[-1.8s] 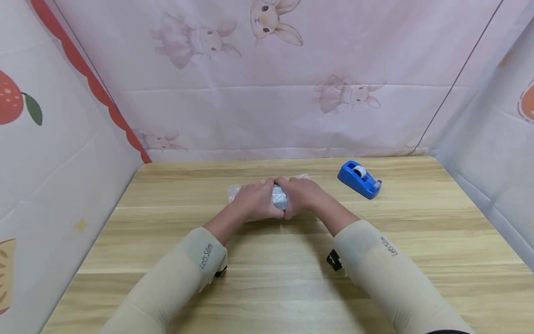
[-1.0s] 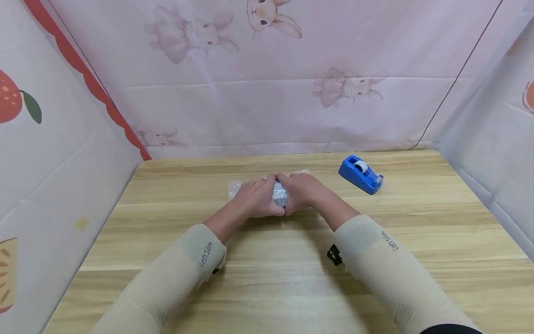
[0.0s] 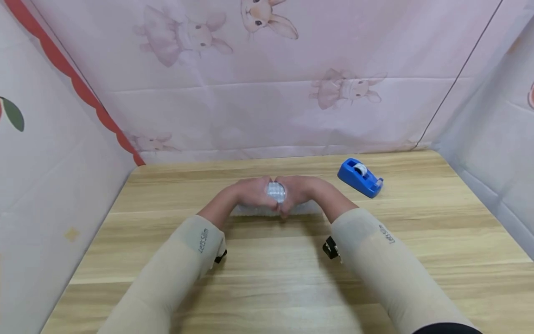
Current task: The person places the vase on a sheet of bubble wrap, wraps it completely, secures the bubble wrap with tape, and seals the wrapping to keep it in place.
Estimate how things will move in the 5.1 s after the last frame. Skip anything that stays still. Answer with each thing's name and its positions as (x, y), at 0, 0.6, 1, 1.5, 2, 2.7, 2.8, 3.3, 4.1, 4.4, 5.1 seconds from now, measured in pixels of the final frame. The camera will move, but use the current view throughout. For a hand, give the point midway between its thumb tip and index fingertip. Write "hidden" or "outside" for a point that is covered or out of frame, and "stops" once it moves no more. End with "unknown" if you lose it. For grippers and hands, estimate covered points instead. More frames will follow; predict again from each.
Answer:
vase wrapped in bubble wrap: (276, 196) (277, 196) (276, 197) (277, 200) (276, 199) (278, 204) stops
left hand: (271, 201) (274, 202) (271, 201) (268, 204) (269, 206) (270, 211) stops
right hand: (275, 210) (275, 205) (276, 205) (275, 204) (275, 206) (275, 211) (276, 209) (284, 206) (288, 200) stops

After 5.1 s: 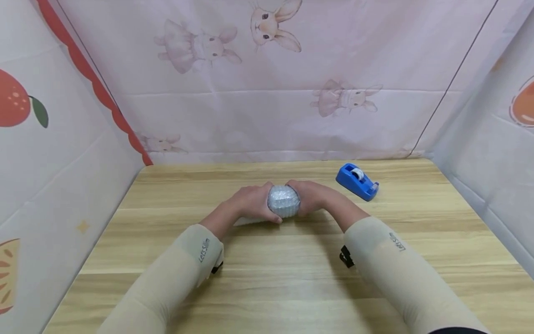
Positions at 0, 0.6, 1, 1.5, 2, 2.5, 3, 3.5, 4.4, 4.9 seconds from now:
left hand: (273, 208) (274, 207) (271, 208) (263, 206) stops

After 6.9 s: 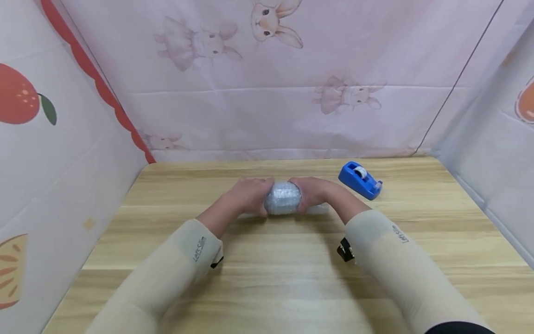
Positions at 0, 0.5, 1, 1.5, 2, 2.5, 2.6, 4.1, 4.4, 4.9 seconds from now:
left hand: (267, 202) (279, 206) (278, 204) (279, 201) (278, 203) stops

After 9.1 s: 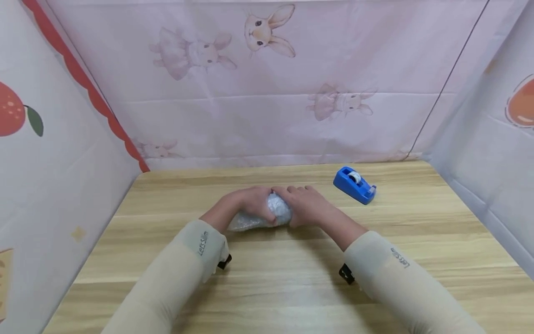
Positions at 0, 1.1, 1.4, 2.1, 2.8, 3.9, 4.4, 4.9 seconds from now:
left hand: (274, 211) (277, 206) (276, 199) (265, 199) (252, 203) (276, 199) stops

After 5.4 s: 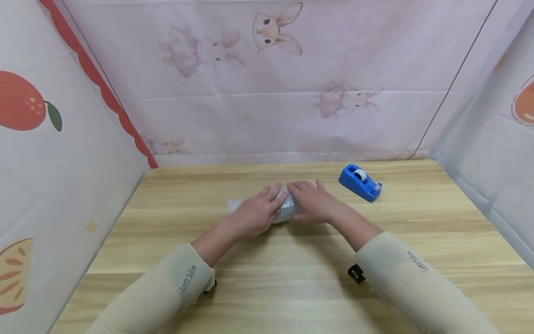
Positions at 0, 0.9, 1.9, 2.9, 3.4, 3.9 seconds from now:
vase wrapped in bubble wrap: (280, 204) (279, 205) (277, 213) stops
right hand: (285, 198) (282, 197) (279, 197) (277, 197) (285, 189) (289, 186)

